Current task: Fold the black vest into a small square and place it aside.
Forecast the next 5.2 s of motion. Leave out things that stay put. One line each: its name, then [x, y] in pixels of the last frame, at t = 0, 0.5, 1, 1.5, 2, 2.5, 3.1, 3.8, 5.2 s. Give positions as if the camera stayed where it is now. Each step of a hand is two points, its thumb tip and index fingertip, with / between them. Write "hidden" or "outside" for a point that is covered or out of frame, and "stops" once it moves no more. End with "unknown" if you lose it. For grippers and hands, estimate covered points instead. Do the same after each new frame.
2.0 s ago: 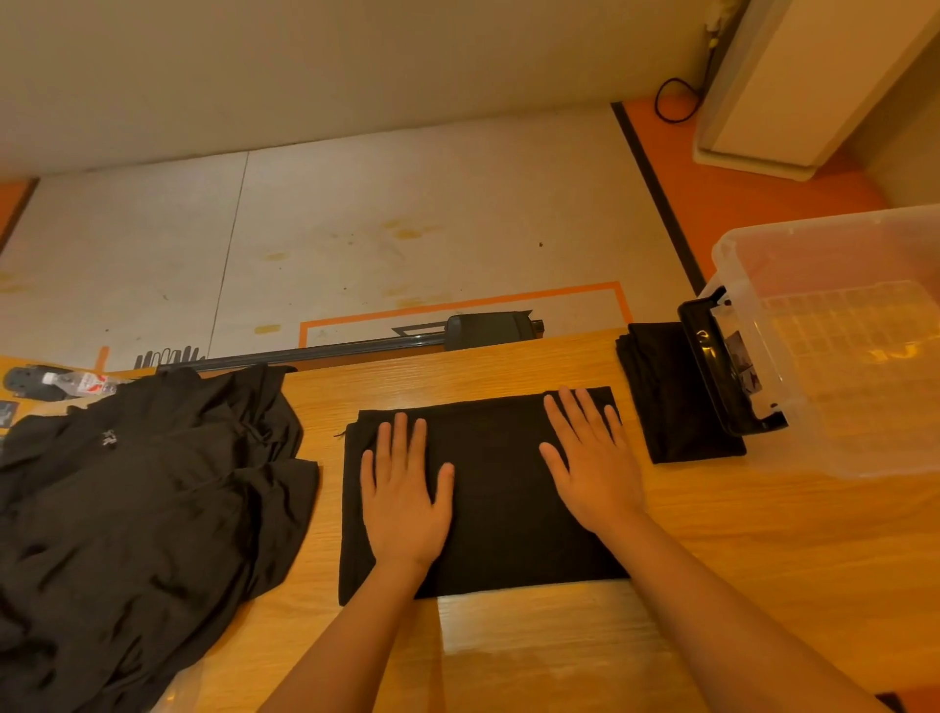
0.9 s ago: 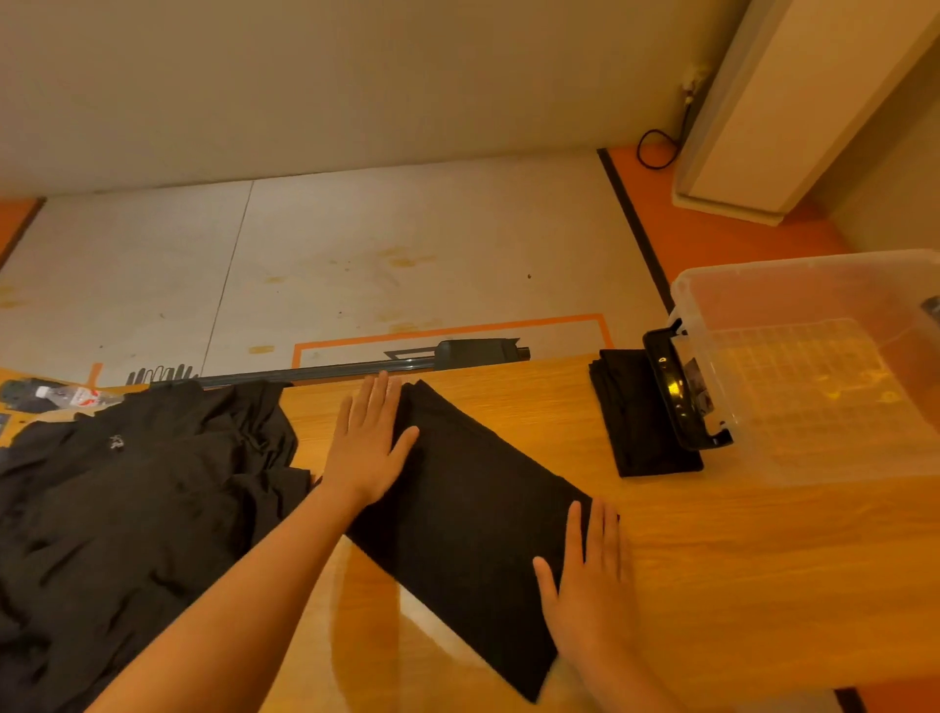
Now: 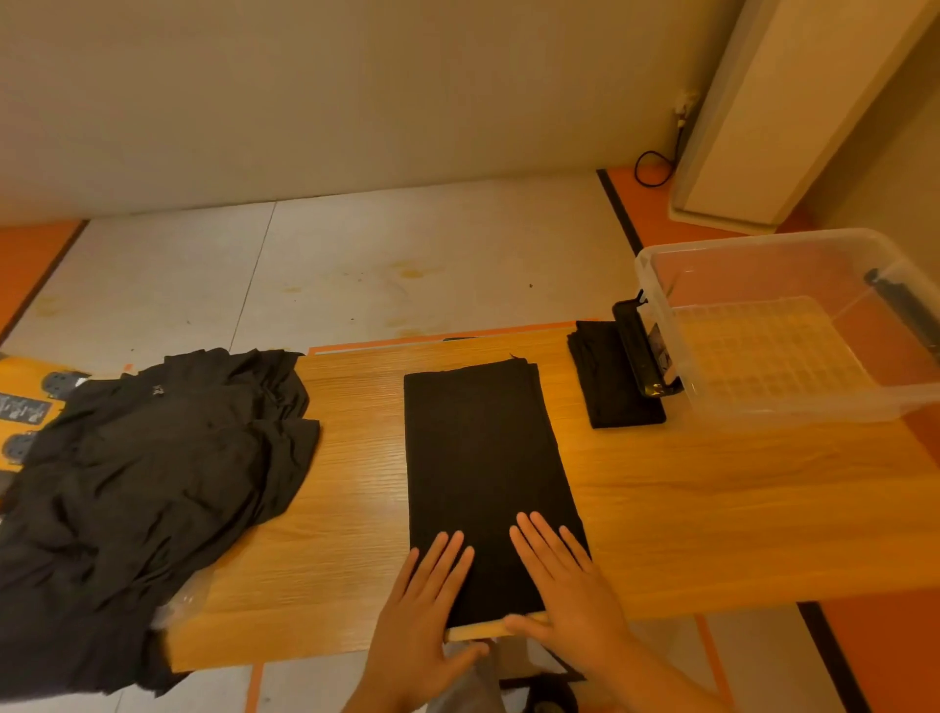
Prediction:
black vest: [488, 485] [497, 518] [508, 536] [514, 533] [507, 499] [507, 498] [501, 490] [501, 490] [509, 499]
left hand: [494, 638]/[474, 553] [434, 644]/[470, 595] [453, 679]/[458, 641] [430, 548]/[432, 567] [442, 443]/[443, 455] [438, 438]/[434, 447] [480, 474]/[474, 432] [471, 471]/[431, 429] [470, 520]/[466, 477]
right hand: [497, 612]/[519, 536] [608, 678]/[532, 556] [578, 644]/[549, 606] [586, 545]/[575, 549] [554, 441]/[549, 443] [553, 431]/[560, 431] [488, 491]/[489, 443] [523, 459]/[549, 426] [551, 526]/[562, 505]

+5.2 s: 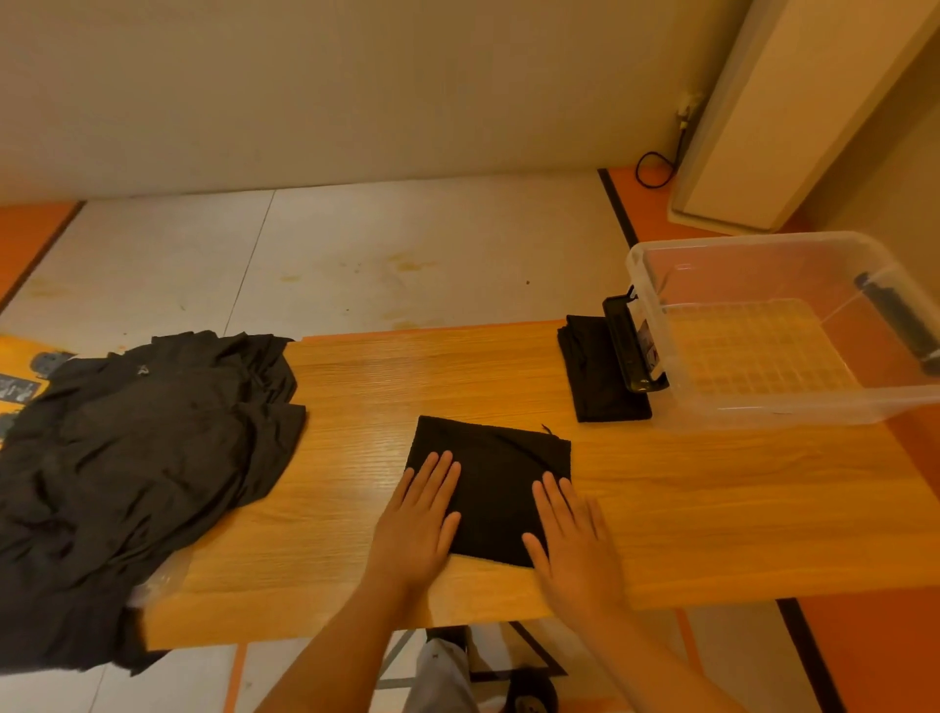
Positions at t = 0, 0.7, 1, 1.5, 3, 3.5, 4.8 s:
black vest: [492, 490] [470, 498] [471, 538] [472, 543] [471, 523] [474, 522] [475, 533]
left hand: [453, 509]/[451, 467] [477, 614]/[449, 531] [444, 640]/[453, 567] [420, 613]/[455, 576] [418, 480]/[397, 466] [447, 517]/[445, 467] [458, 502]/[461, 479]
right hand: [532, 517]/[545, 497] [462, 594]/[476, 497] [501, 676]/[489, 560] [525, 606]/[510, 577] [506, 503]/[526, 475] [460, 524]/[464, 485] [496, 513]/[502, 488]

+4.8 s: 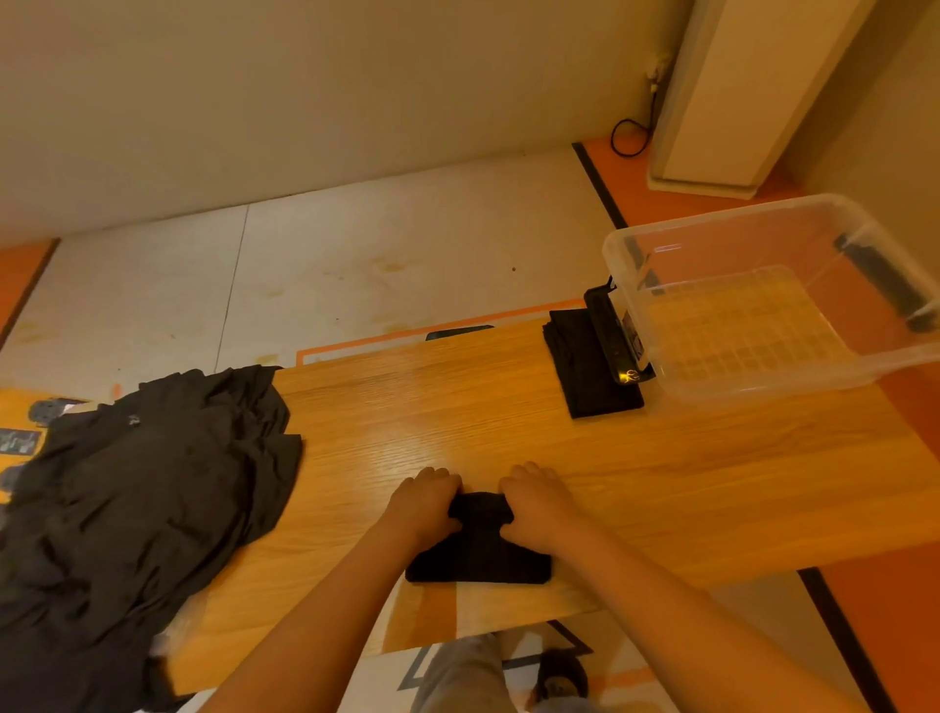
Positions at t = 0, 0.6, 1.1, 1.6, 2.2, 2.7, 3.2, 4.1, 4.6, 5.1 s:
black vest: [480, 541] [486, 439] [487, 447] [479, 455] [499, 429] [570, 377] [550, 392] [548, 376] [556, 378] [559, 379]
left hand: [461, 513]/[461, 488] [450, 485]/[456, 452] [481, 448]/[480, 413] [454, 427]/[451, 391] [474, 389]/[472, 391] [565, 319]/[568, 314] [545, 344]/[550, 335] [540, 327]/[547, 311] [533, 334]/[540, 312] [533, 337]/[543, 309]
right hand: [498, 519]/[502, 493] [513, 519]/[500, 474] [489, 462]/[493, 443] [502, 432]/[511, 396] [524, 423]/[530, 411] [592, 377]/[605, 376] [570, 392]/[584, 386] [559, 386]/[575, 382] [591, 387]/[603, 391] [555, 404]/[605, 395]

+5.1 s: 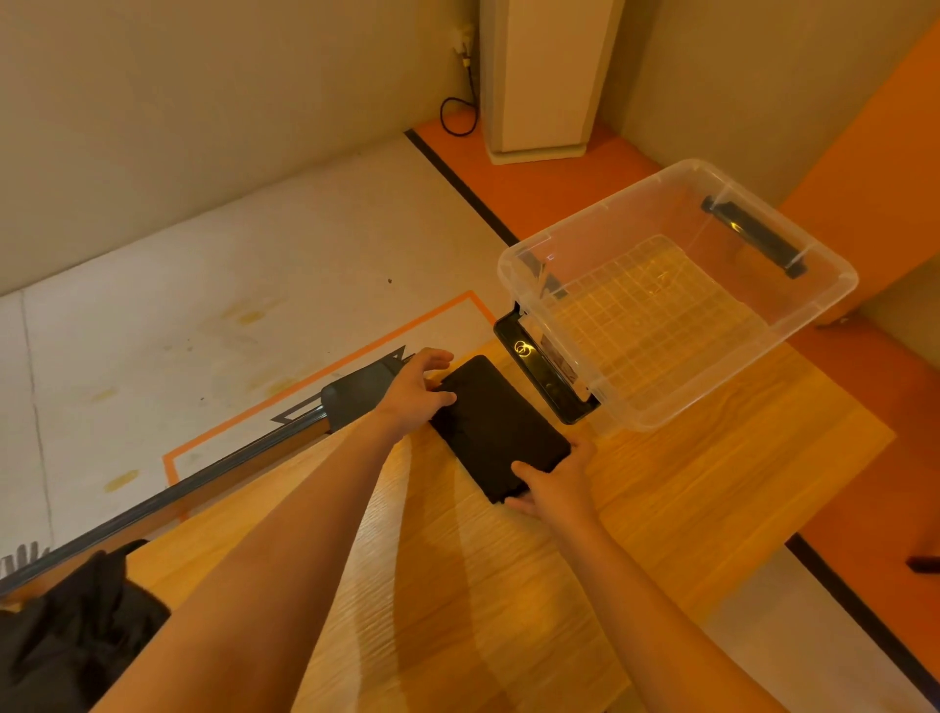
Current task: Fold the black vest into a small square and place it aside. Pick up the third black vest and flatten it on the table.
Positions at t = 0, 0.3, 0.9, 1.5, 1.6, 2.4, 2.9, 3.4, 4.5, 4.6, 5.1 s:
black vest: [496, 426] [495, 426] [476, 410] stops
black vest: [73, 632] [73, 632] [73, 632] [73, 632] [73, 632] [73, 632] [73, 632] outside outside outside outside
left hand: [455, 394]/[455, 357] [444, 378]/[433, 350] [482, 406]/[457, 370] [461, 429]/[416, 404] [460, 479]/[412, 457] outside outside outside unknown
right hand: [508, 470]/[554, 435] [515, 457]/[554, 418] [482, 473]/[493, 416] [490, 507]/[481, 437] [491, 498]/[481, 445] outside/[121, 704] outside outside outside outside outside

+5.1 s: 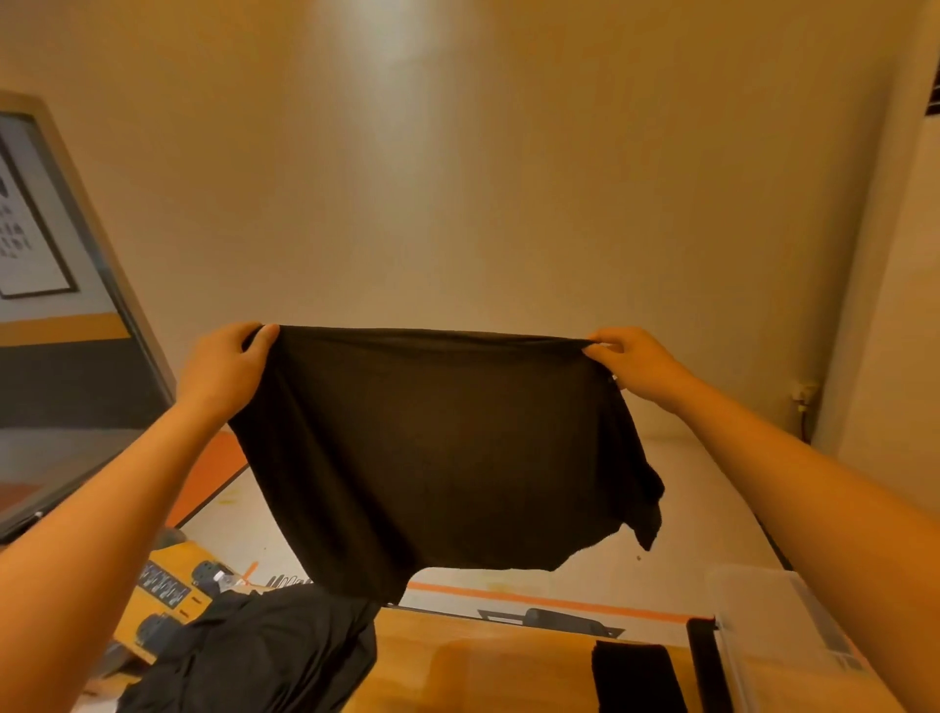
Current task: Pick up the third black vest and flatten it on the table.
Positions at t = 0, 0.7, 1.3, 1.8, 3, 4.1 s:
black vest: [441, 448] [365, 512] [377, 482] [391, 520] [486, 550] [449, 534]
left hand: [274, 322]/[276, 333] [176, 329]/[182, 351] [175, 364]/[175, 392] [228, 405]/[230, 423] [378, 408]/[389, 406] [282, 464]/[290, 464]
right hand: [586, 345]/[572, 355] [513, 528]/[525, 521] [592, 418]/[580, 411] [594, 420]/[591, 421] [582, 567]/[576, 567] [597, 471]/[599, 465]

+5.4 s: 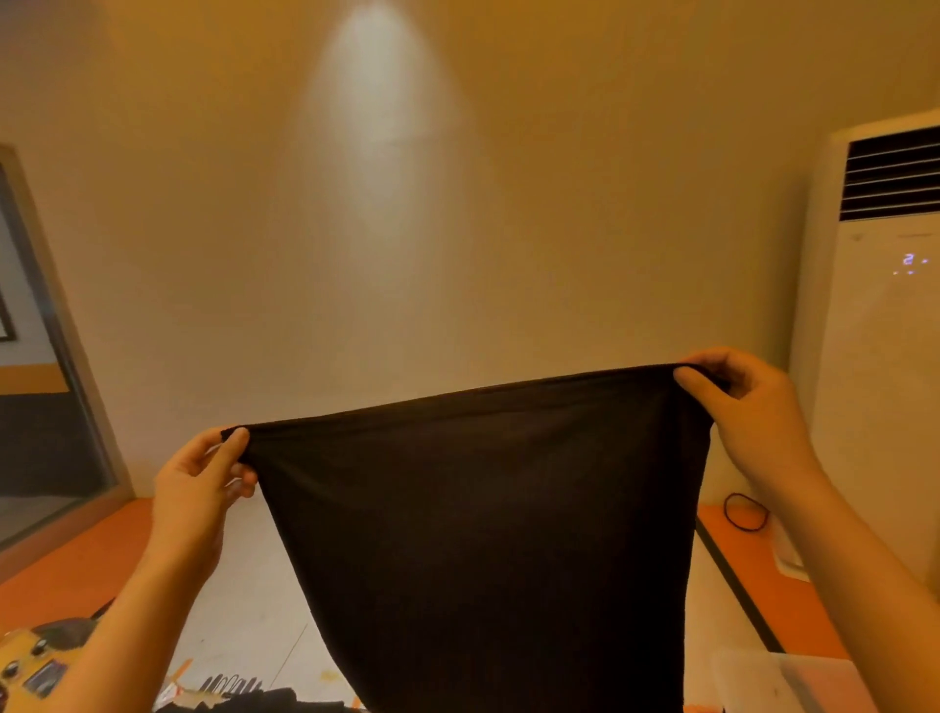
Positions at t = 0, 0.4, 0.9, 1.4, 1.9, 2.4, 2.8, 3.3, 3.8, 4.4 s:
black vest: [499, 559] [479, 580] [448, 443] outside outside outside outside outside outside outside
left hand: [239, 435]/[253, 427] [306, 466]/[311, 465] [197, 365]/[210, 356] outside outside outside outside outside outside outside
right hand: [677, 368]/[674, 363] [606, 420]/[602, 421] [632, 316]/[627, 313] outside outside outside outside outside outside outside

